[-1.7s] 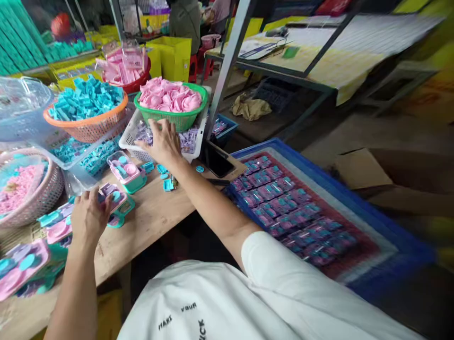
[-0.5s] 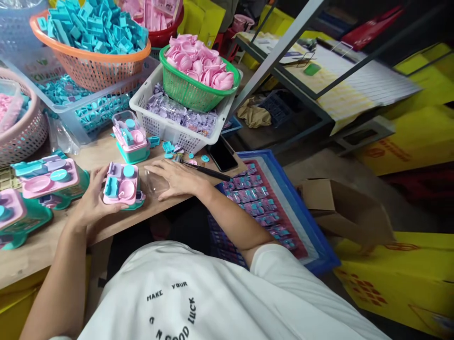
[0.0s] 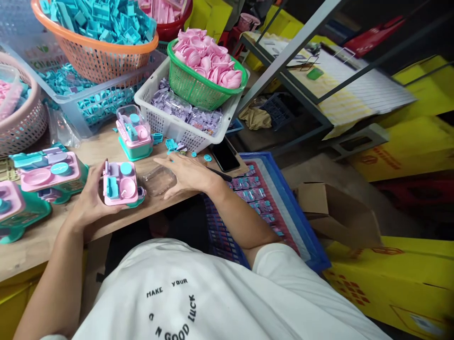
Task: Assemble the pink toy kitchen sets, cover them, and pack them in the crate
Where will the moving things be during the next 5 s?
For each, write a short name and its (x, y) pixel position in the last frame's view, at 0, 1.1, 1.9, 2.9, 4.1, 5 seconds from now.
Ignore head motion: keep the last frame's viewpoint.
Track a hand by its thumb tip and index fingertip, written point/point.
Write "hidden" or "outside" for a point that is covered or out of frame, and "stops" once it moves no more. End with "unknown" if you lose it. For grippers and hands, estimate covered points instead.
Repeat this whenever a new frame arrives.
pink and teal toy kitchen set: (121, 185) (146, 186) (144, 188) (140, 186) (99, 141) (99, 141)
clear plastic cover: (159, 179) (136, 183) (135, 187) (134, 183) (96, 131) (96, 131)
clear plastic cover: hidden hidden hidden hidden (206, 118) (144, 188)
left hand: (127, 204)/(108, 160) (153, 201)/(128, 169) (157, 203)/(126, 170) (153, 200)/(122, 170) (105, 170)/(82, 144) (80, 189)/(61, 169)
right hand: (163, 195)/(153, 161) (139, 210)/(102, 178) (140, 209)/(111, 177) (137, 210)/(113, 169) (197, 123)/(207, 99) (154, 206)/(132, 174)

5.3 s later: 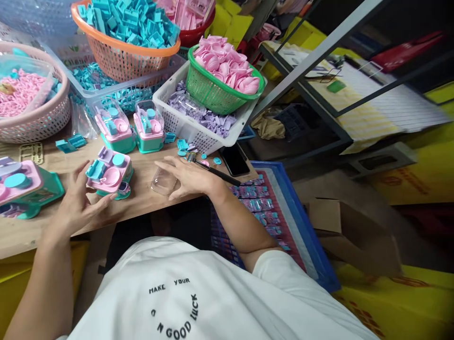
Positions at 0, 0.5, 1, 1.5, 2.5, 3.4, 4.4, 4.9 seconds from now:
pink and teal toy kitchen set: (111, 174) (125, 180) (137, 182) (145, 181) (139, 182) (141, 184) (144, 184) (145, 183)
clear plastic cover: (164, 180) (159, 178) (181, 174) (146, 176) (148, 179) stops
left hand: (114, 195)/(100, 166) (123, 201)/(100, 157) (148, 201)/(121, 163) (155, 198)/(130, 163) (153, 198)/(131, 165) (156, 200)/(135, 168) stops
right hand: (167, 198)/(157, 161) (168, 198)/(150, 164) (178, 207)/(160, 153) (139, 200)/(112, 162) (141, 203)/(116, 163) (142, 205)/(113, 170) stops

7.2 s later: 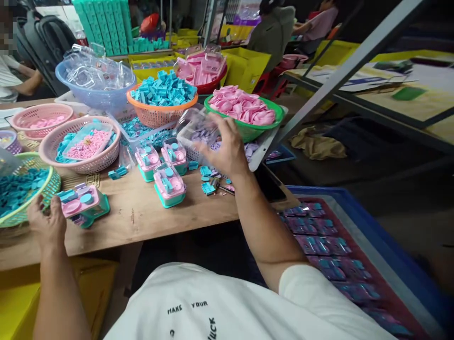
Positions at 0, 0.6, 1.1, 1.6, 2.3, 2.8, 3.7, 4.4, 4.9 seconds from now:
pink and teal toy kitchen set: (83, 204) (86, 208) (88, 216) (99, 220) (135, 210) (130, 213) stops
clear plastic cover: (198, 133) (127, 212) (124, 212) (136, 205) (116, 212) (117, 213) stops
left hand: (61, 195)/(47, 191) (78, 205)/(70, 201) (92, 229)/(68, 212) (100, 238)/(81, 202) (146, 221)/(115, 202) (146, 223)/(116, 202) (147, 224)/(119, 203) (148, 223)/(119, 202) (145, 224)/(123, 204)
right hand: (191, 148)/(199, 118) (144, 225)/(120, 205) (130, 221)/(116, 203) (136, 222)/(123, 195) (128, 223)/(91, 206) (125, 233)/(99, 206) (127, 235)/(101, 210) (131, 231)/(100, 210) (131, 224)/(101, 215)

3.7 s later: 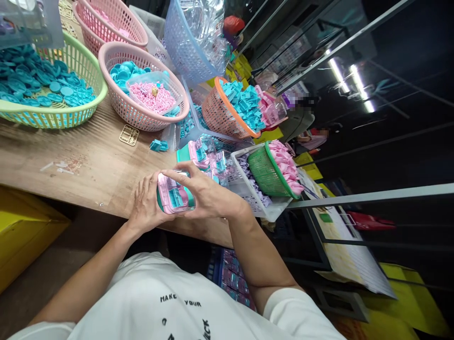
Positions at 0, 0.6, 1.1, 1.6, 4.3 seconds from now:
pink and teal toy kitchen set: (175, 193) (175, 192) (172, 193) (173, 193) (183, 175)
clear plastic cover: (179, 190) (179, 189) (176, 190) (177, 191) (186, 167)
left hand: (177, 210)/(161, 173) (178, 210)/(161, 171) (174, 209)/(163, 175) (176, 210)/(161, 171) (186, 196)/(164, 157)
right hand: (174, 216)/(160, 172) (177, 213)/(160, 171) (178, 205)/(154, 177) (172, 215)/(152, 175) (220, 195)/(232, 177)

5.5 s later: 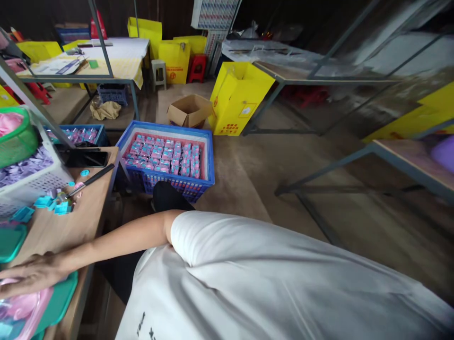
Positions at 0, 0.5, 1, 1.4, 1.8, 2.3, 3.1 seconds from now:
pink and teal toy kitchen set: hidden hidden (167, 194) (177, 191) (178, 187) (184, 186) (191, 187)
pink and teal toy kitchen set: hidden hidden (132, 192) (148, 183) (151, 180) (161, 188) (170, 184)
clear plastic cover: hidden hidden (166, 195) (177, 191) (179, 187) (184, 185) (193, 187)
clear plastic cover: hidden hidden (132, 191) (147, 182) (150, 179) (161, 186) (170, 183)

